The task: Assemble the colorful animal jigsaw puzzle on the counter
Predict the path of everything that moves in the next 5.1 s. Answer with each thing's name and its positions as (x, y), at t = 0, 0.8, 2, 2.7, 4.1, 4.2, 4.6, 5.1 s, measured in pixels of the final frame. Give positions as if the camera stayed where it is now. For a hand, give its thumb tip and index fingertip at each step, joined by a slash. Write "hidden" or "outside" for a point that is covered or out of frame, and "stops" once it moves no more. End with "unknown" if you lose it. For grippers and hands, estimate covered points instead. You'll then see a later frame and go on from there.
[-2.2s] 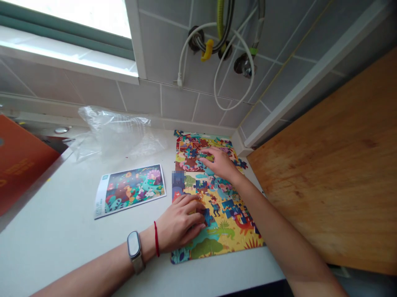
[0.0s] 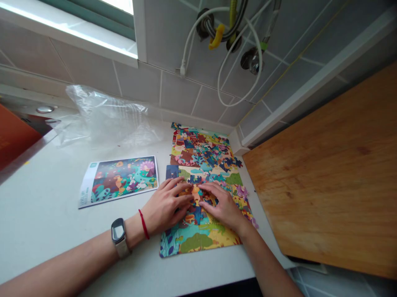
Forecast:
orange and brown puzzle piece: (197, 194) (196, 195) (195, 209) (190, 214) (199, 213) stops
left hand: (187, 203)/(194, 199) (183, 198)/(191, 196) (187, 205)/(191, 201) (183, 201)/(192, 200) (176, 199)/(192, 197) (177, 195)/(191, 191) (184, 201)/(191, 192) (185, 206)/(194, 193)
right hand: (200, 201)/(196, 186) (202, 203)/(201, 192) (199, 221)/(198, 201) (195, 227)/(193, 214) (210, 195)/(204, 191) (210, 195)/(204, 191) (225, 187)/(219, 183) (233, 175)/(233, 171)

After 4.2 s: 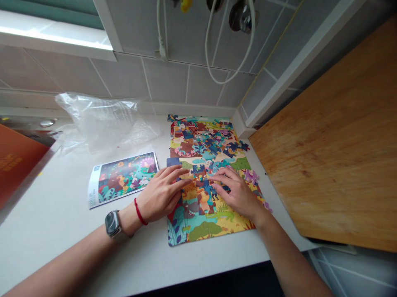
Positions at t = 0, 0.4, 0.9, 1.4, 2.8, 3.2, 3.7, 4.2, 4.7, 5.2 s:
left hand: (179, 187)/(193, 181) (187, 192)/(194, 183) stops
right hand: (213, 184)/(207, 180) (228, 173)/(222, 171) (239, 161)/(238, 156) (241, 150)/(240, 139) (239, 150)/(236, 145) (239, 150)/(235, 145) (240, 151)/(236, 145) (238, 162)/(237, 155) (225, 173)/(225, 169) (227, 164)/(226, 162)

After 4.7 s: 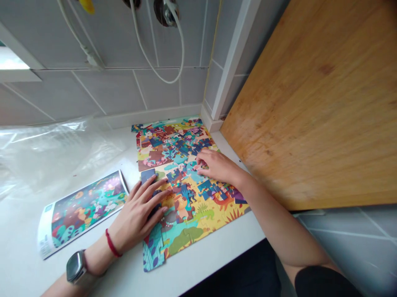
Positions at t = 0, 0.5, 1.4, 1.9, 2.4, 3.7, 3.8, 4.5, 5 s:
dark purple puzzle piece: hidden hidden hidden hidden hidden (194, 119) (195, 122) (203, 145) (201, 154)
left hand: (162, 207)/(171, 190) (162, 206)/(171, 192) (165, 205)/(172, 192) (167, 200)/(173, 192) (170, 202)/(174, 191) (167, 198)/(172, 193) stops
right hand: (200, 172)/(198, 168) (201, 162)/(200, 160) (194, 156)/(194, 158) (168, 152)/(166, 137) (178, 129)/(179, 122) (193, 128)/(191, 121) unknown

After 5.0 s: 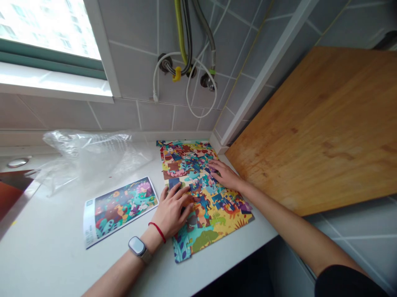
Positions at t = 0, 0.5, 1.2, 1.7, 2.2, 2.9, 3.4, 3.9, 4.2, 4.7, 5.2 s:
left hand: (191, 203)/(193, 200) (190, 204)/(194, 200) (188, 204)/(192, 198) (188, 205)/(192, 198) (188, 205)/(192, 200) (190, 205)/(192, 200) (188, 206)/(192, 198) (188, 209)/(192, 198) (192, 215)/(195, 200) (197, 226)/(204, 211) (200, 232)/(204, 209)
right hand: (211, 173)/(206, 166) (179, 180)/(175, 169) (187, 172)/(184, 164) (166, 156)/(163, 150) (157, 145)/(161, 139) (183, 155)/(179, 153) (199, 172)/(196, 163) (209, 174)/(208, 166) (218, 166)/(215, 167) (228, 162)/(223, 162) (235, 165)/(231, 167)

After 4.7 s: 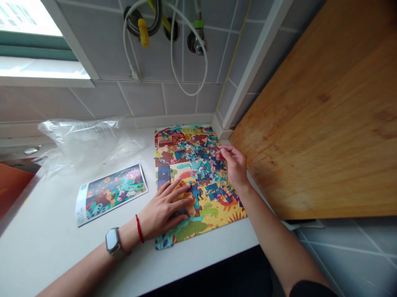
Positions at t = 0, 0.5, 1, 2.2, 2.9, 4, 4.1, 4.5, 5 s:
dark blue patterned puzzle piece: hidden hidden (213, 189) (200, 181) (191, 183) (184, 177) stops
left hand: (185, 216)/(195, 200) (185, 222)/(193, 199) (185, 227)/(194, 201) (187, 223)/(193, 204) (185, 217)/(188, 208) (172, 241)/(173, 241) (172, 244)/(173, 243) (169, 233)/(167, 236) (168, 233)/(167, 236)
right hand: (222, 148)/(218, 148) (231, 151)/(228, 154) (231, 158)/(231, 164) (203, 181)/(205, 176) (197, 181)/(196, 178) (190, 181)/(187, 177) (189, 182)/(188, 178) (192, 185)/(189, 180) (193, 185)/(189, 180)

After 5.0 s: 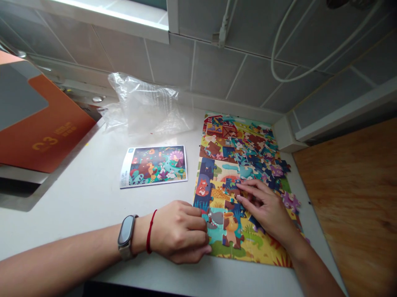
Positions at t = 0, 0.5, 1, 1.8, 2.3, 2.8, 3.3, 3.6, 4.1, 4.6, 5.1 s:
dark blue patterned puzzle piece: (231, 185) (229, 185) (222, 186) (222, 187) (221, 186) (219, 181) stops
left hand: (211, 249)/(205, 248) (210, 245)/(205, 247) (211, 246)/(205, 246) (210, 247)/(203, 245) (204, 209)/(206, 208) (200, 201)/(205, 194) stops
right hand: (240, 196)/(235, 187) (237, 196)/(230, 190) (232, 195)/(224, 189) (233, 194)/(226, 189) (233, 194)/(226, 189) (225, 192)/(218, 187) (225, 190)/(218, 185) (221, 191)/(211, 183) (222, 189)/(212, 184) (223, 188)/(217, 177) (222, 189)/(217, 179)

